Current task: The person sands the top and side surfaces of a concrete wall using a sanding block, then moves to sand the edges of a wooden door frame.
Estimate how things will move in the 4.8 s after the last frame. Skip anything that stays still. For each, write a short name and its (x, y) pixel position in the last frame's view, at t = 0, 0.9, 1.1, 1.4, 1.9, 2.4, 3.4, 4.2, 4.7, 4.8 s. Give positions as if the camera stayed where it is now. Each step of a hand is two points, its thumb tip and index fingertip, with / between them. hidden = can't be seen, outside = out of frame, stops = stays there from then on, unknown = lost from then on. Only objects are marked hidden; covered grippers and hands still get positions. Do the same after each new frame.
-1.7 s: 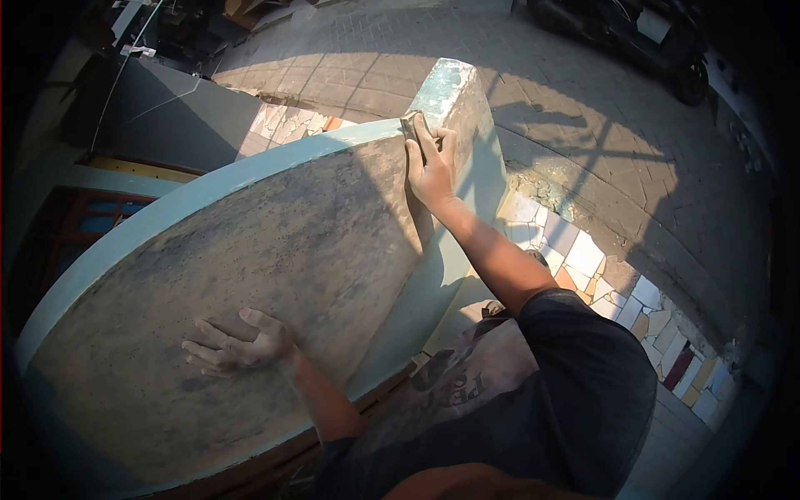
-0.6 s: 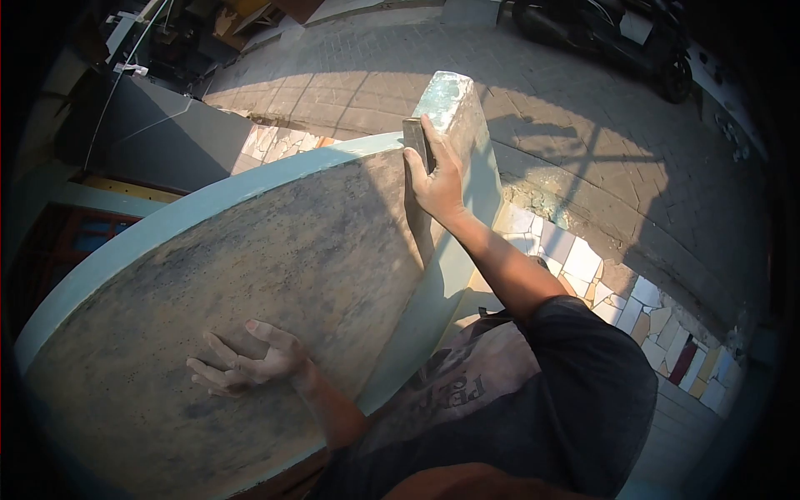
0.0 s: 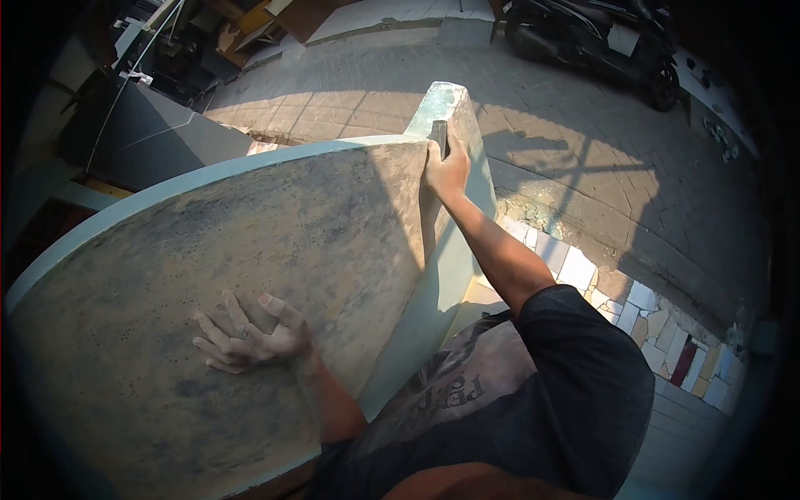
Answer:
dark sanding block: (439, 137) (285, 192) (331, 289) (306, 339) (34, 235) (51, 247) hidden hidden hidden hidden
left hand: (258, 295)/(225, 290) (290, 294)/(245, 272) (288, 313)/(268, 263) (258, 346)/(262, 298) (49, 239)/(28, 246) (61, 258)/(37, 261) unknown
right hand: (426, 150)/(444, 125) (275, 193)/(275, 124) (318, 283)/(309, 231) (339, 305)/(323, 288) (394, 132)/(377, 146) (314, 141)/(309, 140) (232, 204)/(248, 143) (247, 189)/(257, 151) (252, 196)/(253, 141) (255, 197)/(257, 142)

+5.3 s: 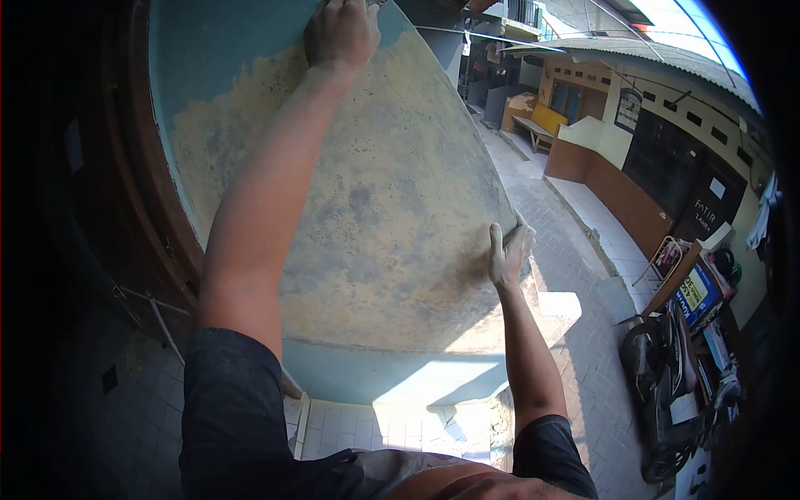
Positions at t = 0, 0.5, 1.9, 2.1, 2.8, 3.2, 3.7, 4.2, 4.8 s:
dark sanding block: (375, 4) (413, 42) outside (405, 21) outside (400, 3) (425, 14) (353, 211) (319, 346)
left hand: (375, 4)/outside (406, 58)/(401, 35) (376, 17)/outside (387, 33)/(383, 14) (365, 3)/outside outside (407, 11)/(398, 1) outside (321, 354)/(313, 345)
right hand: (491, 226)/(516, 211) (491, 227)/(517, 213) (492, 227)/(516, 217) (496, 228)/(518, 219) (498, 225)/(520, 221) (497, 223)/(517, 222) (499, 223)/(518, 224) (498, 227)/(519, 222) (484, 327)/(516, 311)

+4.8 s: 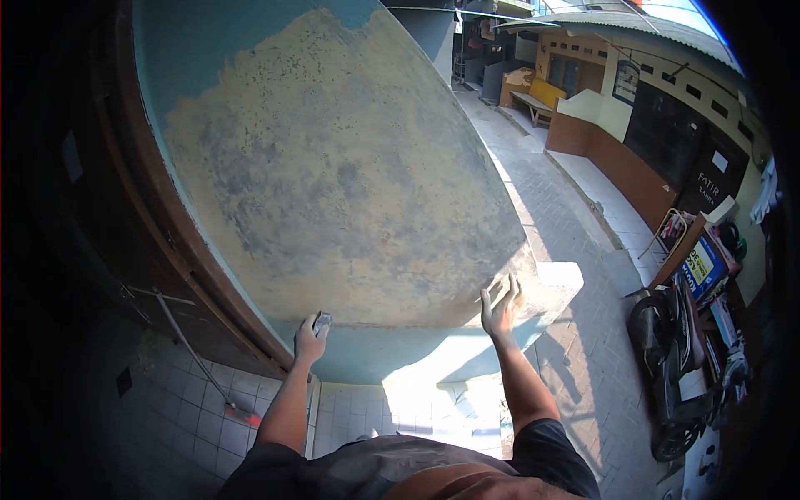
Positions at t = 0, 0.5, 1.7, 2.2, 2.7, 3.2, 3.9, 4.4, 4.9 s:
dark sanding block: (321, 324) hidden (410, 489) outside (583, 498) (636, 412) (628, 340) (597, 319) (542, 326)

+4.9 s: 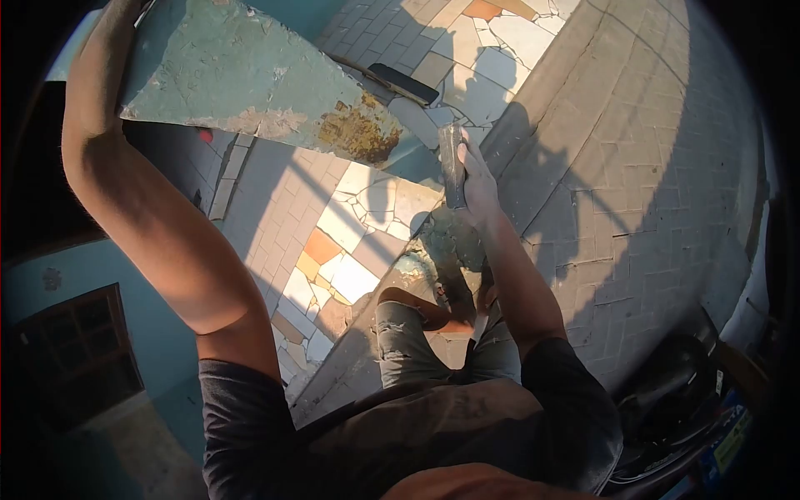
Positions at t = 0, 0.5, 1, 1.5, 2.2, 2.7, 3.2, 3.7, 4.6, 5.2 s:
dark sanding block: (452, 166) (372, 109) (378, 114) (366, 122) (403, 148) (416, 149) (423, 143) (428, 147) (402, 117) (421, 137)
left hand: outside (185, 61)/(95, 58) (189, 75)/(89, 100) (222, 101)/(138, 91) (229, 118)/(153, 103) (231, 109)/(147, 99) (221, 105)/(148, 102) (243, 108)/(183, 90) (245, 126)/(158, 110) (233, 123)/(159, 113)
right hand: (459, 148)/(444, 137) (368, 129)/(377, 101) (370, 131)/(377, 108) (356, 142)/(361, 119) (387, 156)/(396, 139) (401, 151)/(416, 133) (413, 145)/(432, 132) (420, 148)/(438, 138) (388, 140)/(390, 121) (405, 155)/(406, 136)

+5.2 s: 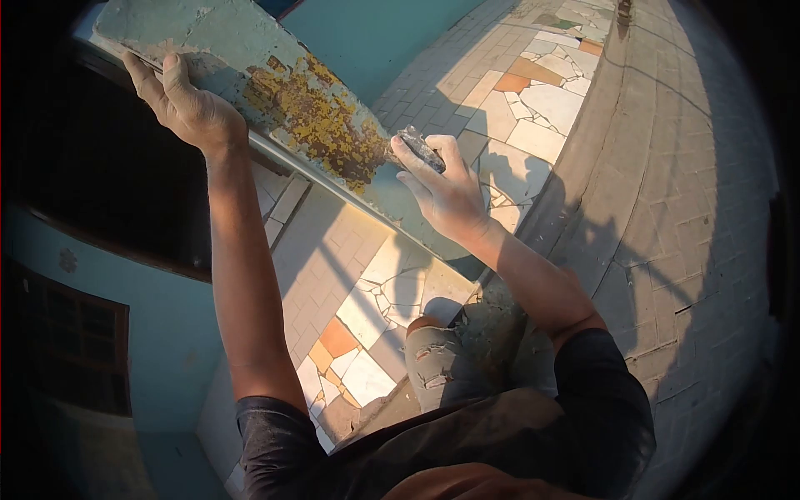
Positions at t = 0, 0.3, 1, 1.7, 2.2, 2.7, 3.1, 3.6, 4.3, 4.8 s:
dark sanding block: (418, 150) (393, 127) (403, 131) (351, 77) (344, 65) (264, 7) (296, 26) (398, 134) (376, 113) (405, 176)
left hand: (169, 61)/(133, 59) (169, 61)/(135, 57) (168, 61)/(132, 57) (164, 64)/(132, 55) (161, 77)/(133, 57) (161, 81)/(141, 54) (161, 82)/(138, 56) (164, 75)/(137, 55) (173, 70)/(136, 59) (172, 71)/(142, 54)
right hand: (401, 181)/(393, 142) (378, 148)/(380, 116) (391, 154)/(389, 126) (341, 106)/(338, 72) (324, 86)/(317, 53) (278, 46)/(265, 11) (302, 65)/(292, 33) (378, 142)/(374, 116) (363, 133)/(361, 102) (382, 184)/(379, 161)

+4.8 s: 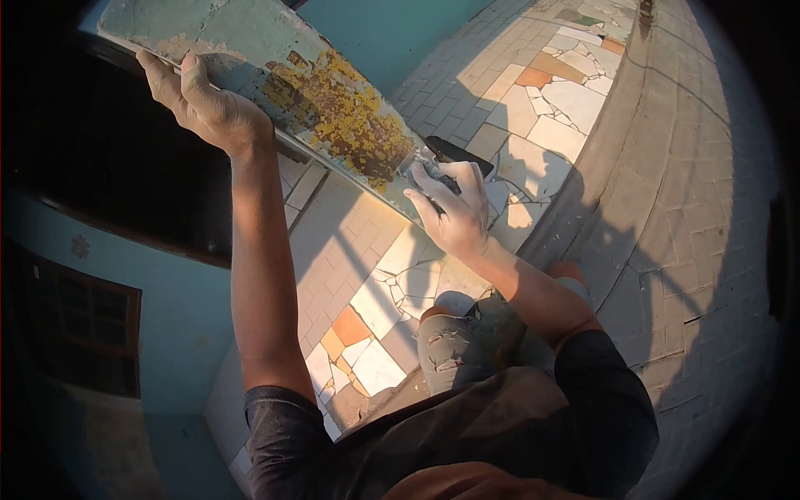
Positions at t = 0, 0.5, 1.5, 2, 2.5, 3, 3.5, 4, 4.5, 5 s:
dark sanding block: (428, 172) (337, 131) (485, 215) (487, 218) (496, 227) (498, 228) (498, 227) (499, 239) (495, 236) (491, 227)
left hand: (190, 63)/(158, 44) (196, 67)/(154, 61) (241, 66)/(244, 20) (246, 66)/(251, 22) (249, 60)/(258, 40) (265, 61)/(249, 22) (264, 60)/(245, 26) (269, 59)/(244, 27) (287, 61)/(240, 23) (278, 62)/(220, 32)
right hand: (404, 179)/(402, 156) (338, 174)/(329, 145) (475, 212)/(489, 208) (479, 214)/(492, 210) (487, 220)/(499, 217) (488, 214)/(500, 212) (491, 218)/(501, 214) (496, 229)/(503, 228) (487, 227)/(498, 224) (476, 218)/(490, 214)

